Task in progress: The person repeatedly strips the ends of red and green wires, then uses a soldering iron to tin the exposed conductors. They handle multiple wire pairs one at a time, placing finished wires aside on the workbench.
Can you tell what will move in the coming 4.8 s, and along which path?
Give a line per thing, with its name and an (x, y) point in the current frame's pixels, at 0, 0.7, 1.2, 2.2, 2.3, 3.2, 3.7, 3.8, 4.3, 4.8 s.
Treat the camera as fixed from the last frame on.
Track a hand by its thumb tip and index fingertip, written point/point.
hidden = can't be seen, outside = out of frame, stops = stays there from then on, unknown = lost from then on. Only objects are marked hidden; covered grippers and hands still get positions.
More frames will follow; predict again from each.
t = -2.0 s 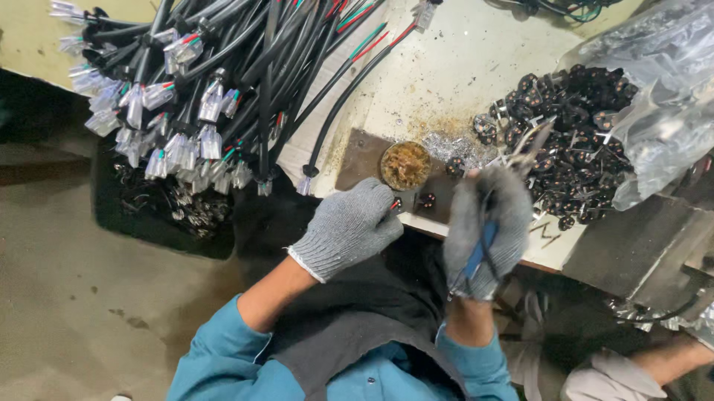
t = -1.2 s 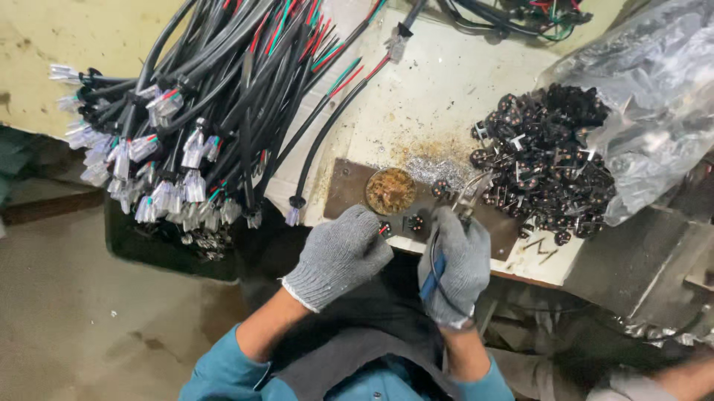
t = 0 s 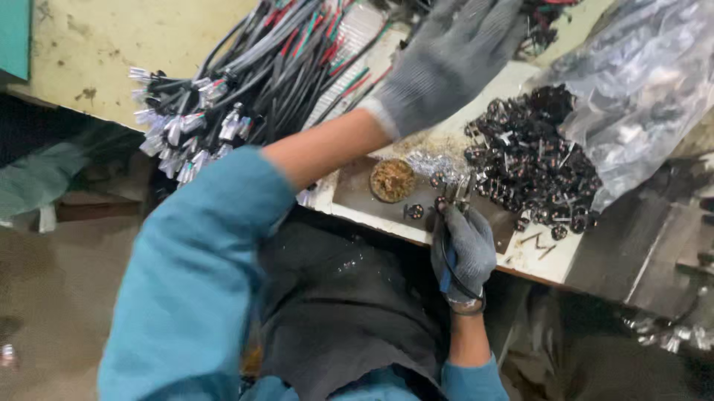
blue-handled soldering iron: (453, 228) (477, 245) (445, 266) (462, 260) (462, 263) (461, 258) (464, 261) (462, 258) (451, 239) (473, 275)
black cable with red and green wires: hidden (353, 168) (385, 258) (398, 270) (400, 266) (400, 269) (402, 271) (401, 270) (374, 208) (379, 233)
round black socket insert: (415, 212) (415, 212) (415, 212) (415, 212) (415, 212) (415, 212) (415, 212) (415, 212) (416, 217) (398, 221)
left hand: (507, 33)/outside (341, 195)/(349, 158) (378, 266)/(380, 258) (396, 269)/(399, 258) (394, 264)/(399, 253) (402, 268)/(395, 263) (404, 263)/(402, 254) (404, 262)/(402, 252) (387, 203)/(381, 203) (393, 232)/(385, 226)
right hand: (438, 215)/(442, 206) (459, 235)/(471, 220) (419, 265)/(448, 237) (420, 264)/(459, 235) (419, 265)/(461, 239) (421, 264)/(459, 230) (424, 265)/(461, 237) (420, 266)/(454, 237) (428, 232)/(437, 221) (442, 254)/(453, 253)

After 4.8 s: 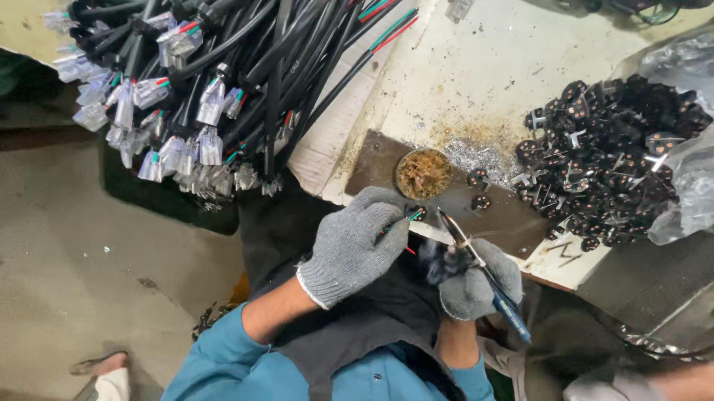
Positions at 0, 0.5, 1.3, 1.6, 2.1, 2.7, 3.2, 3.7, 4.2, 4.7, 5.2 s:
blue-handled soldering iron: (483, 270) (462, 275) (475, 269) (464, 276) (470, 275) (475, 275) (455, 279) (469, 274) (489, 268) (566, 270) (490, 268)
right hand: (453, 242)/(465, 242) (457, 268)/(458, 258) (468, 257)/(468, 243) (457, 261)/(458, 246) (460, 274)/(464, 250) (464, 269)/(468, 252) (445, 272)/(450, 259) (455, 258)/(456, 247) (501, 268)/(490, 239) (552, 275)/(563, 243) (519, 256)/(497, 235)

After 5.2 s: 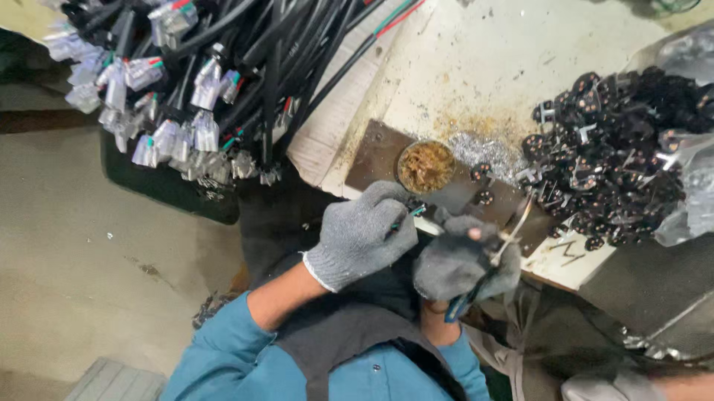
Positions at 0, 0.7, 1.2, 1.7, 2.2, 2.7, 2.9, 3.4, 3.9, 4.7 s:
blue-handled soldering iron: (491, 265) (449, 253) (549, 302) (509, 265) (474, 249) (490, 240) (492, 238) (483, 239) (442, 239) (447, 241)
black cable with red and green wires: (396, 226) (403, 218) (395, 221) (400, 234) (414, 246) (374, 222) (377, 196) (380, 193) (376, 222) (395, 215)
round black socket insert: (415, 207) (417, 206) (419, 209) (412, 215) (407, 216) (402, 218) (402, 194) (406, 205) (409, 215) (403, 205)
left hand: (413, 223)/(399, 216) (415, 223)/(403, 216) (415, 225)/(400, 210) (401, 252)/(398, 238) (410, 265)/(407, 250) (393, 222)/(387, 214) (395, 195)/(383, 191) (398, 195)/(381, 193) (396, 220)/(389, 213) (396, 226)/(390, 215)
right hand: (521, 253)/(500, 232) (433, 239)/(443, 222) (486, 293)/(511, 273) (447, 244)/(479, 241) (427, 248)/(475, 232) (455, 221)/(505, 221) (451, 220)/(495, 220) (446, 225)/(475, 221) (388, 224)/(421, 210) (415, 214)/(428, 210)

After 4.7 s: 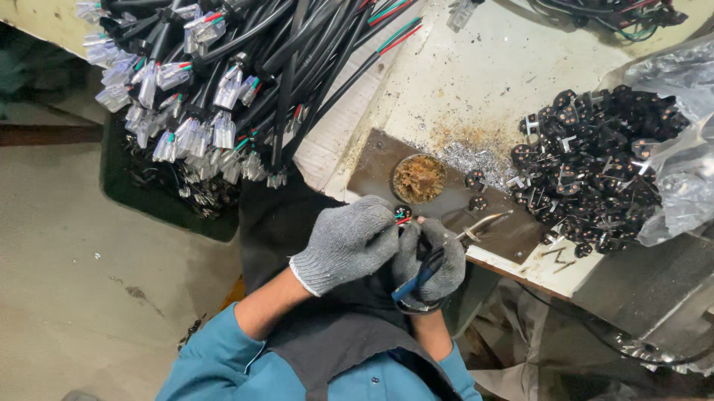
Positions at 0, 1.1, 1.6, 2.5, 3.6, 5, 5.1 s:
blue-handled soldering iron: (443, 252) (453, 273) (447, 277) (456, 273) (446, 275) (499, 242) (535, 229)
black cable with red and green wires: (393, 225) (395, 223) (396, 223) (397, 221) (394, 222) (377, 207) (377, 208)
round black socket insert: (402, 213) (404, 212) (403, 212) (403, 213) (401, 213) (389, 195) (390, 195)
left hand: (395, 234)/(389, 223) (409, 231)/(390, 228) (404, 225)/(390, 222) (405, 228)/(391, 220) (403, 226)/(386, 224) (391, 206)/(376, 208) (392, 206)/(375, 208)
right hand: (412, 226)/(424, 222) (441, 265)/(443, 250) (439, 268)/(439, 255) (450, 268)/(450, 248) (437, 258)/(434, 250) (467, 219)/(495, 207) (510, 205)/(524, 189)

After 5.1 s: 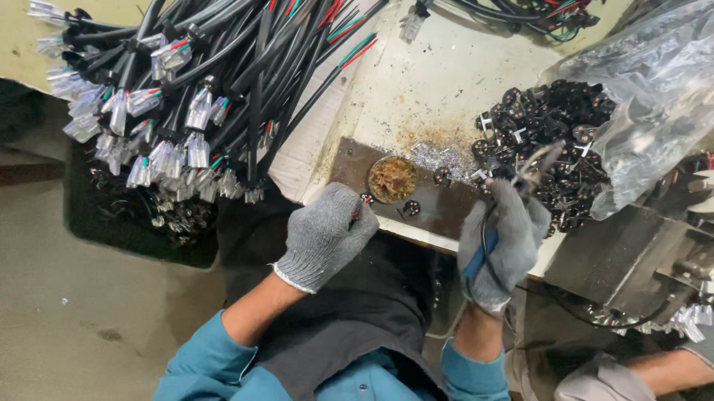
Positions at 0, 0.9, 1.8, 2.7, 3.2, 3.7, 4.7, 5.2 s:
blue-handled soldering iron: (502, 217) (474, 218) (441, 233) (443, 216) (464, 244) (451, 245) (496, 251) (440, 244)
black cable with red and green wires: (355, 214) (353, 214) (356, 217) (436, 75) outside outside outside hidden
black cable with red and green wires: hidden hidden hidden hidden hidden (268, 61) (371, 243) (390, 244)
left hand: (369, 210)/(353, 214) (368, 210)/(356, 212) (366, 212)/(353, 215) (439, 159)/(476, 142) unknown
right hand: (478, 197)/(487, 181) (460, 196)/(475, 184) (426, 218)/(442, 207) (427, 204)/(434, 192) (449, 219)/(459, 209) (434, 233)/(445, 221) (476, 237)/(488, 230) (408, 247)/(437, 222)

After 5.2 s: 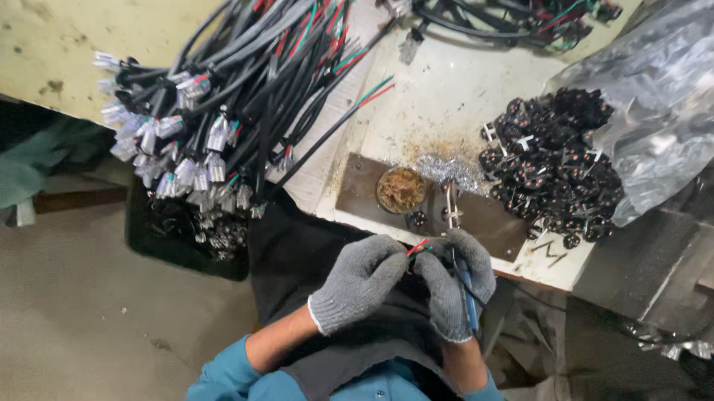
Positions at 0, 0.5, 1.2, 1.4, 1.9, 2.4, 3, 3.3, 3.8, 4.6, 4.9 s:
blue-handled soldering iron: (459, 256) (454, 262) (457, 261) (462, 262) (455, 256) (440, 249) (465, 281) (450, 284) (442, 290) (466, 282) (459, 284)
black cable with red and green wires: (406, 255) (406, 262) (403, 275) (403, 275) (402, 258) (364, 247) (391, 246) (397, 239) (396, 241) (394, 249) (394, 250)
left hand: (403, 258)/(402, 263) (400, 266)/(398, 265) (403, 270)/(398, 267) (404, 276)/(402, 266) (398, 257)/(396, 251) (387, 235)/(380, 230) (408, 243)/(398, 234) (407, 240)/(400, 232) (404, 243)/(394, 239) (409, 246)/(394, 241) (409, 247)/(395, 243)
right hand: (426, 259)/(455, 234) (419, 270)/(450, 243) (419, 272)/(459, 237) (425, 268)/(460, 237) (425, 250)/(449, 231) (428, 238)/(438, 227) (456, 284)/(457, 262) (441, 274)/(444, 264) (441, 276)/(441, 268) (456, 277)/(452, 260) (451, 284)/(451, 265)

